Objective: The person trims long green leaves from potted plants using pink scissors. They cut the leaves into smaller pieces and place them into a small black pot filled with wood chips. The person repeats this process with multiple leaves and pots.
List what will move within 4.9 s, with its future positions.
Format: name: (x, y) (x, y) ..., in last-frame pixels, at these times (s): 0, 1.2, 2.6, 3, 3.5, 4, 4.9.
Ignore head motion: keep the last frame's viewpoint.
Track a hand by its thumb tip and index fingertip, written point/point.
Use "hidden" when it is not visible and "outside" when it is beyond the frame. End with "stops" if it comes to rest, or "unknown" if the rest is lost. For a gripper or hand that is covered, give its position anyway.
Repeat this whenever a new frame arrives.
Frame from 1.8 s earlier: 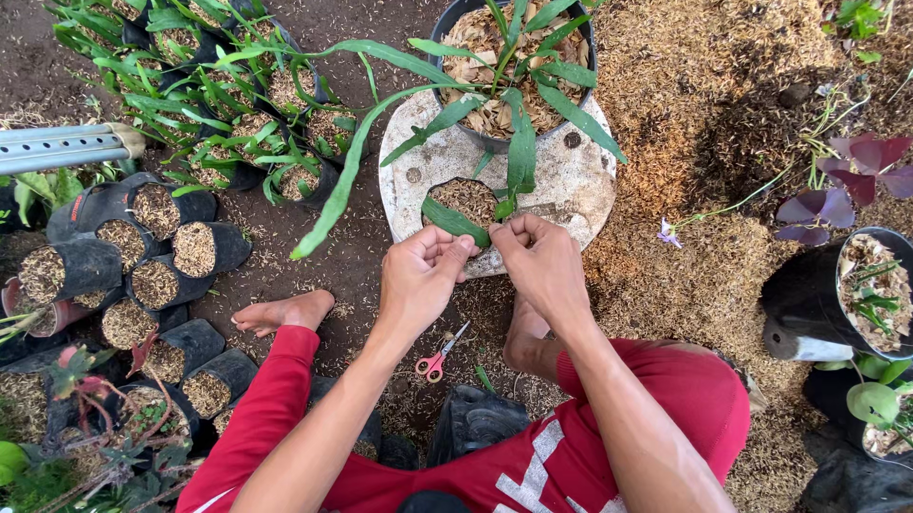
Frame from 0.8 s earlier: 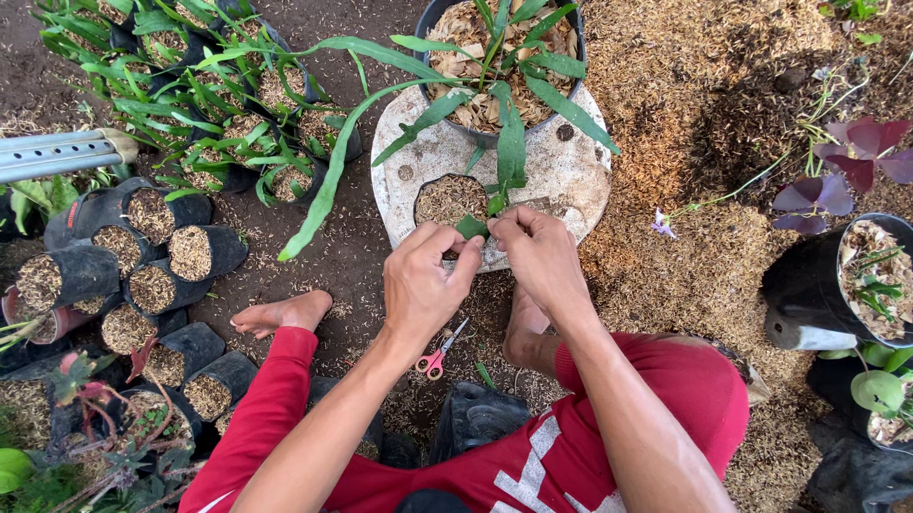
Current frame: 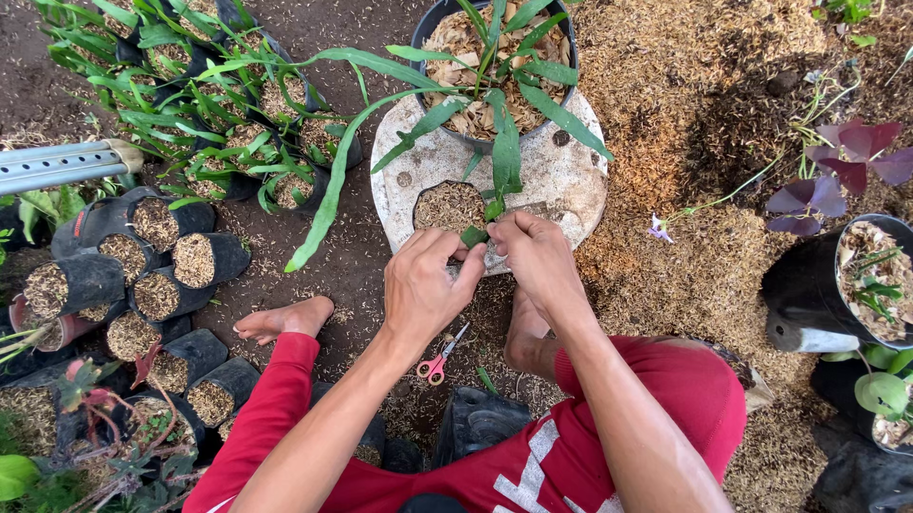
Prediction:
pink-handled scissors: (439, 359) (439, 359) (447, 355) (448, 355) (421, 351) (437, 324) (487, 202)
black pot with long-leaved plant: (495, 74) (495, 74) (495, 74) (510, 66) (539, 67) stops
left hand: (480, 252)/(464, 249) (434, 329)/(420, 324) (435, 360)/(432, 356) (444, 355)/(432, 349) (412, 380)/(404, 364) (429, 392)/(433, 339) (465, 235)/(460, 230)
right hand: (498, 226)/(490, 237) (532, 197)/(520, 202) (539, 110)/(537, 118) (563, 115)/(563, 115) (586, 103)/(587, 124) (535, 180)/(531, 193) (534, 208)/(518, 213)

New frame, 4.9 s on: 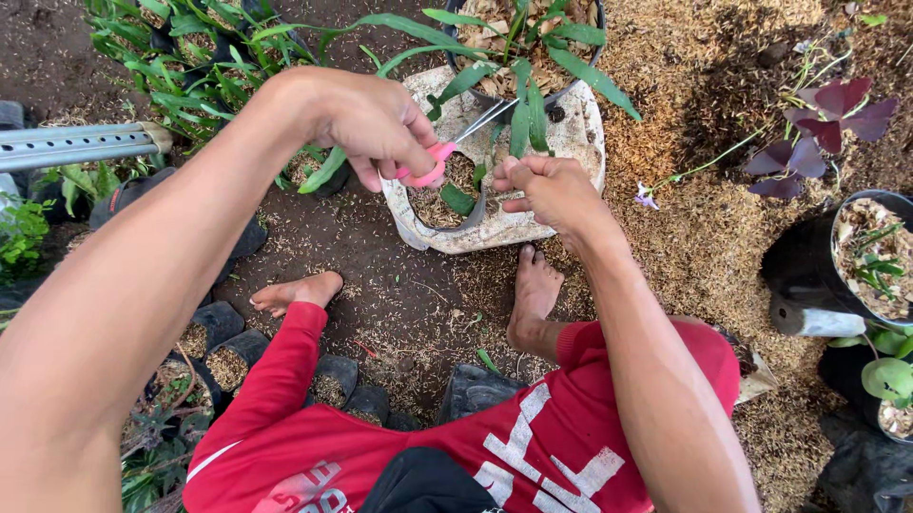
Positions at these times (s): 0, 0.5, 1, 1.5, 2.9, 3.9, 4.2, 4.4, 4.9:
pink-handled scissors: (451, 145) (465, 107) (459, 120) (446, 123) (441, 135) (424, 143) (397, 333) (429, 326) (400, 322)
short green leaf cutting: (519, 131) (521, 130) (520, 131) (512, 126) (511, 137) (520, 147) (523, 162) (522, 182) (453, 270)
left hand: (436, 182)/(435, 181) (449, 121)/(444, 134) (439, 145)/(434, 154) (423, 145)/(428, 156) (408, 163)/(430, 149) (376, 180)/(406, 176) (374, 358)/(383, 325) (418, 338)/(415, 326) (444, 303)/(437, 266)
right hand: (511, 168)/(498, 175) (516, 165)/(504, 175) (513, 168)/(503, 176) (504, 160)/(490, 172) (497, 171)/(491, 184) (522, 180)/(515, 188) (557, 174)/(552, 185) (558, 190)/(555, 197) (473, 268)/(478, 260)

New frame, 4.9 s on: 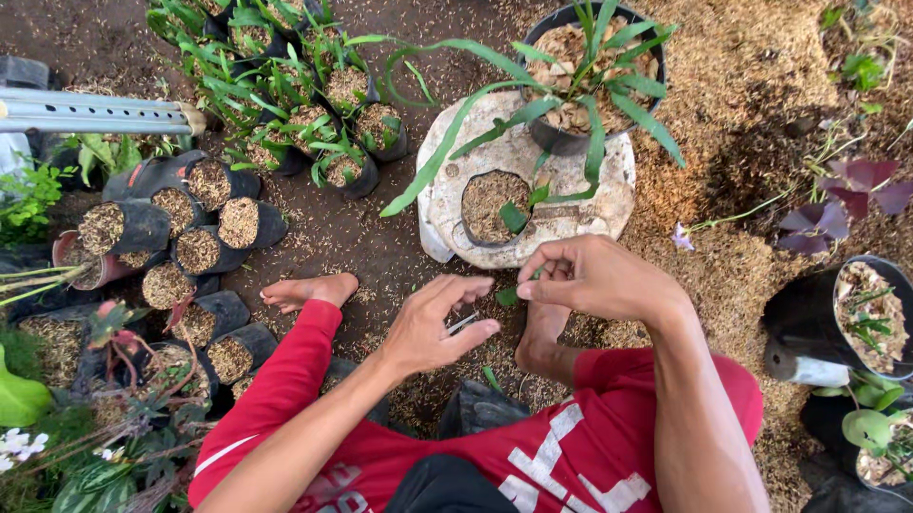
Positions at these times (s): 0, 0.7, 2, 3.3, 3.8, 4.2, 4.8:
short green leaf cutting: (509, 295) (440, 234) (496, 233) (512, 237) stops
left hand: (488, 325)/(483, 289) (449, 250)/(445, 243) (493, 246)/(487, 245) (505, 255)/(494, 247) (507, 251)/(497, 247) (508, 253)/(499, 248) (507, 259)/(498, 229)
right hand: (527, 295)/(528, 287) (531, 253)/(533, 260) (520, 242)/(518, 260) (525, 236)/(520, 252) stops

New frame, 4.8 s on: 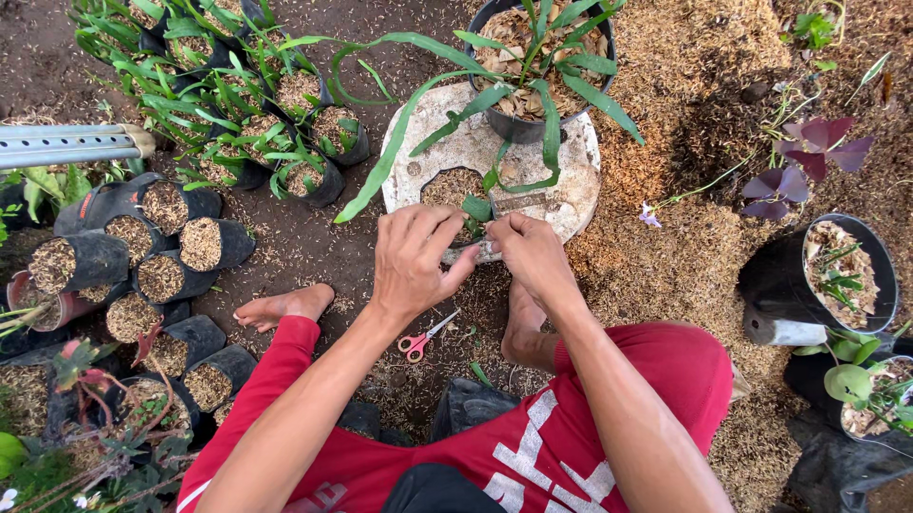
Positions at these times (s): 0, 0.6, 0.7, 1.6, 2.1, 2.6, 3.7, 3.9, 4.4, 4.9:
pink-handled scissors: (425, 338) (425, 338) (425, 338) (429, 332) (424, 348) (549, 343) (581, 305) (578, 303) stops
long narrow green leaf cutting: hidden hidden hidden (630, 175) (630, 227) (659, 290) (660, 305) (623, 265) (620, 252) (629, 267)
left hand: (473, 252)/(460, 222) (433, 267)/(426, 251) (426, 294)/(418, 288) (414, 345)/(413, 328) (419, 380)/(416, 367) (538, 389)/(545, 341) (568, 353)/(581, 320) (564, 351)/(579, 316) stops
right hand: (495, 224)/(493, 240) (530, 211)/(529, 212) (548, 199)/(557, 186) (597, 174)/(593, 185) (638, 222)/(610, 228) (674, 309)/(667, 300) (662, 321)/(672, 304) (656, 285)/(649, 262) (624, 259)/(611, 265) (631, 284)/(623, 275)

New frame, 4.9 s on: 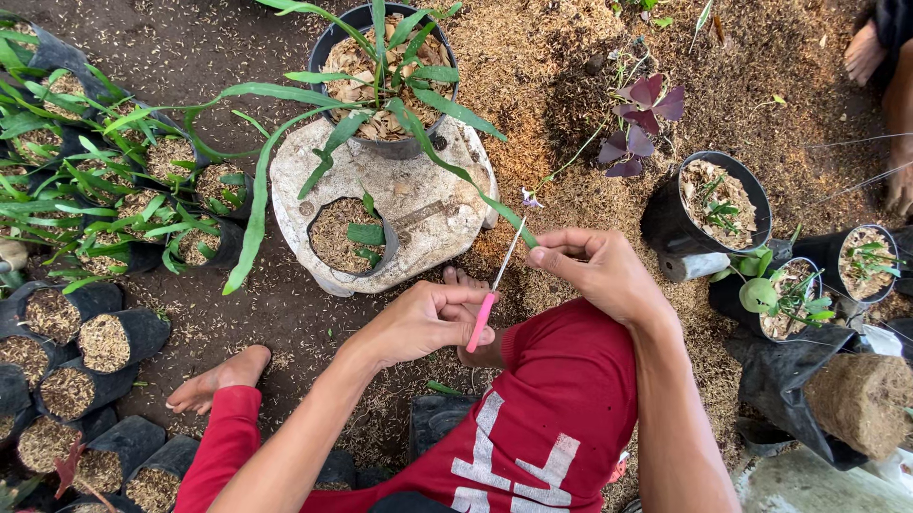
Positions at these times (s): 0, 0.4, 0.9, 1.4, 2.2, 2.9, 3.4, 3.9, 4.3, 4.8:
pink-handled scissors: (494, 289) (498, 295) (393, 374) (389, 374) (381, 372) stops
long narrow green leaf cutting: (531, 242) (537, 242) (530, 233) (378, 314) (309, 239) (331, 232) (346, 244) (359, 257) (365, 248) (356, 218)
left hand: (487, 338)/(497, 300) (494, 343)/(502, 306) (388, 384)/(382, 381) (407, 349)/(412, 321) (340, 252)/(342, 246) (351, 251)/(352, 243) (364, 263)/(362, 250) (369, 266)/(366, 252) (372, 260)/(364, 247) (370, 270)/(357, 242)
right hand: (536, 257)/(531, 250) (544, 254)/(541, 254) (549, 226)/(541, 227) (425, 315)/(417, 310) (395, 272)/(386, 280) (383, 264)/(386, 275) (394, 261)/(386, 269) (401, 256)/(392, 265) stops

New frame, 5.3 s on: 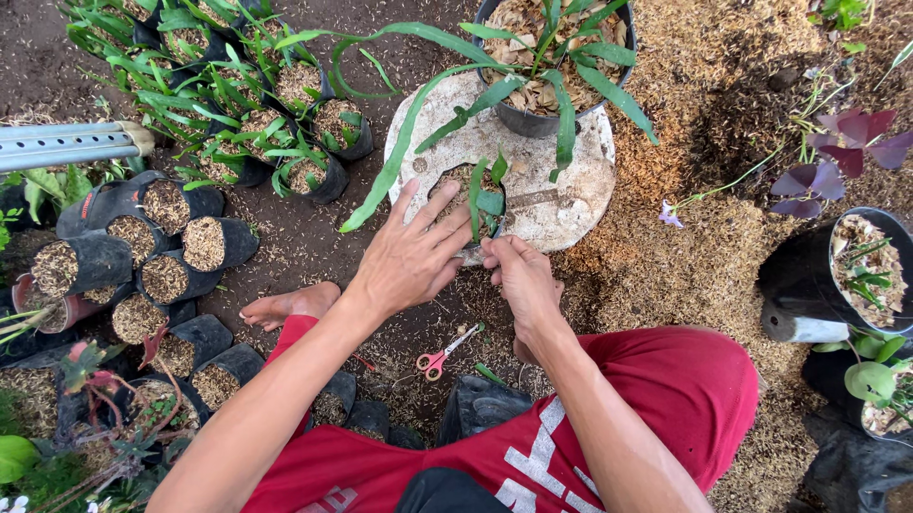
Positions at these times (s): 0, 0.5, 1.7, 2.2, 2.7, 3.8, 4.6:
pink-handled scissors: (444, 355) (444, 355) (448, 357) (552, 272) (579, 219) (473, 340) hidden
green leaf tip cutting: hidden hidden (601, 218) (639, 212) (643, 204) (630, 194) (501, 299)
left hand: (453, 267)/(472, 221) (422, 255)/(419, 243) (442, 384)/(437, 376) (545, 319)/(546, 278) (568, 263)/(572, 221) (463, 361)/(454, 352) (472, 309)/(491, 297)
right hand: (493, 244)/(482, 251) (539, 223)/(535, 221) (587, 181)/(578, 186) (620, 179)/(614, 184) (628, 176)/(620, 187) (623, 184)/(621, 182) (508, 302)/(509, 279)

